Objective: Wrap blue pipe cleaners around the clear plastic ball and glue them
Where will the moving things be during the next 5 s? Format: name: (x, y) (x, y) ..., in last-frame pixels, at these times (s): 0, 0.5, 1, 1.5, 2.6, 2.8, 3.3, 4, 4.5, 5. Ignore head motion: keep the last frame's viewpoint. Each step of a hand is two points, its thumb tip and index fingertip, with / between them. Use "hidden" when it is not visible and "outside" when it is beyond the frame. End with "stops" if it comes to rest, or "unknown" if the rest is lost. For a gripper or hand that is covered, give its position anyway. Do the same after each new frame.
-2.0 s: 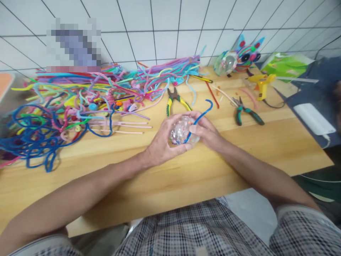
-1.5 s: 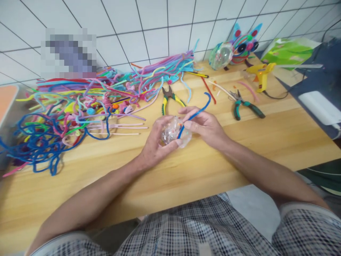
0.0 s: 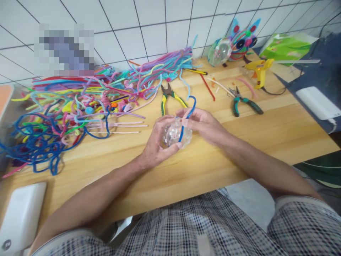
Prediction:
blue pipe cleaner: (188, 117) (187, 120) (187, 120) (186, 122) (184, 127) (184, 126) (182, 134) (185, 139) (187, 140) (187, 142)
left hand: (182, 146)/(176, 120) (181, 139)/(174, 118) (181, 144)/(178, 119) (184, 142)/(174, 118) (185, 148)/(174, 115) (184, 142)/(174, 119) (182, 148)/(177, 120) (183, 152)/(181, 119) (183, 155)/(183, 122) (184, 156)/(185, 124)
right hand: (179, 123)/(180, 118) (177, 128)/(178, 122) (178, 126)/(182, 123) (176, 132)/(179, 126) (177, 130)/(186, 127) (177, 132)/(183, 128) (187, 118)/(182, 114) (187, 140)/(175, 136) (189, 145)/(176, 140) (185, 144)/(188, 137)

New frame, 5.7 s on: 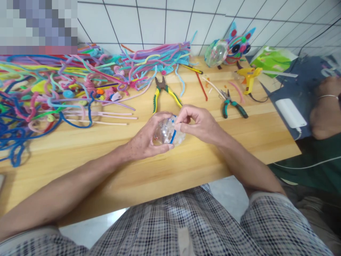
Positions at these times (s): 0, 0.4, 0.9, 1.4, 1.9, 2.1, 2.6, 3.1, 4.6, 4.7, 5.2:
left hand: (172, 148)/(174, 118) (172, 147)/(172, 116) (171, 142)/(172, 113) (171, 143)/(170, 112) (170, 144)/(168, 115) (169, 145)/(169, 115) (172, 139)/(173, 118) stops
right hand: (170, 128)/(177, 126) (170, 125)/(179, 123) (171, 125)/(177, 127) (168, 121)/(178, 121) (169, 128)/(174, 109) (170, 131)/(170, 109) (167, 133)/(168, 112) (166, 133)/(167, 114) (167, 130)/(166, 113) stops

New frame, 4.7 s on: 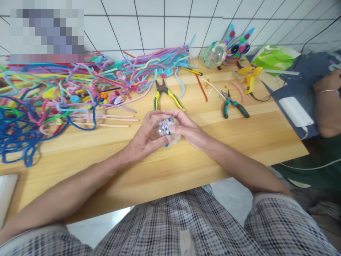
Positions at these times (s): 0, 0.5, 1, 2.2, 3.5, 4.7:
clear plastic ball: (167, 129) (168, 130) (168, 130) (163, 125) (163, 125) (158, 123)
blue pipe cleaner: (169, 132) (169, 131) (170, 131) (164, 131) (164, 130) (159, 125)
left hand: (170, 139)/(172, 118) (171, 139)/(172, 119) (171, 138)/(172, 118) (162, 128)/(158, 114) (160, 118)/(155, 112) (152, 108)/(157, 111)
right hand: (167, 129)/(165, 114) (168, 131)/(165, 115) (170, 124)/(165, 114) (163, 139)/(162, 112) (164, 145)/(162, 109) (155, 145)/(167, 105)

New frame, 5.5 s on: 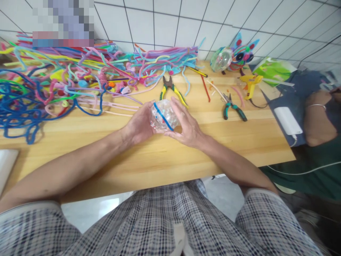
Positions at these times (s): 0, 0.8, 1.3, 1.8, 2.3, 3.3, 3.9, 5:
blue pipe cleaner: (164, 117) (166, 115) (171, 114) (169, 121) (167, 121) (168, 119) (171, 118) (170, 117)
left hand: (160, 100)/(167, 108) (161, 95)/(169, 106) (161, 103)/(161, 99) (166, 113)/(166, 99) (164, 117)/(164, 101) (162, 115)/(164, 101) (170, 115)/(166, 99) (174, 127)/(169, 96)
right hand: (163, 135)/(169, 101) (168, 130)/(172, 100) (164, 129)/(175, 99) (163, 131)/(171, 103) (167, 127)/(167, 103) (172, 123)/(167, 105) (176, 119)/(169, 101) (167, 136)/(176, 98)

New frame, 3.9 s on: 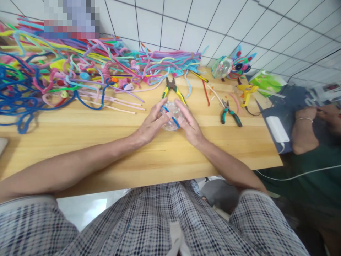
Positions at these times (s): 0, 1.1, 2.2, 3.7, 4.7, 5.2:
left hand: (172, 114)/(169, 99) (176, 126)/(173, 96) (169, 112)/(167, 103) (172, 118)/(168, 113) (174, 122)/(169, 106) (172, 126)/(172, 106)
right hand: (178, 119)/(172, 101) (168, 135)/(180, 99) (168, 131)/(173, 105) (173, 127)/(169, 110) (171, 135)/(171, 106) (170, 136)/(167, 115)

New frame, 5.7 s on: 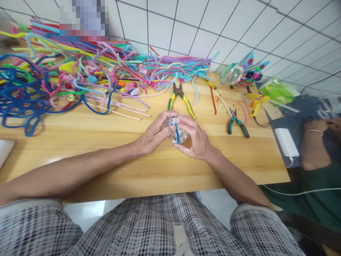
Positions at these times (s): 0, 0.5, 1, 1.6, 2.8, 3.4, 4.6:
clear plastic ball: (176, 130) (176, 130) (175, 130) (175, 129) (173, 127) (174, 126) (171, 122)
blue pipe cleaner: (177, 132) (177, 132) (177, 133) (179, 132) (178, 130) (175, 127) (171, 118)
left hand: (175, 128)/(179, 117) (175, 127)/(177, 117) (176, 128)/(177, 118) (177, 125)/(176, 116) (178, 127)/(173, 114) (176, 136)/(177, 114) (172, 127)/(166, 110)
right hand: (174, 145)/(177, 125) (179, 140)/(178, 134) (180, 139)/(175, 138) (180, 140)/(179, 133) (171, 140)/(178, 131) (176, 142)/(185, 120) (177, 132)/(185, 122)

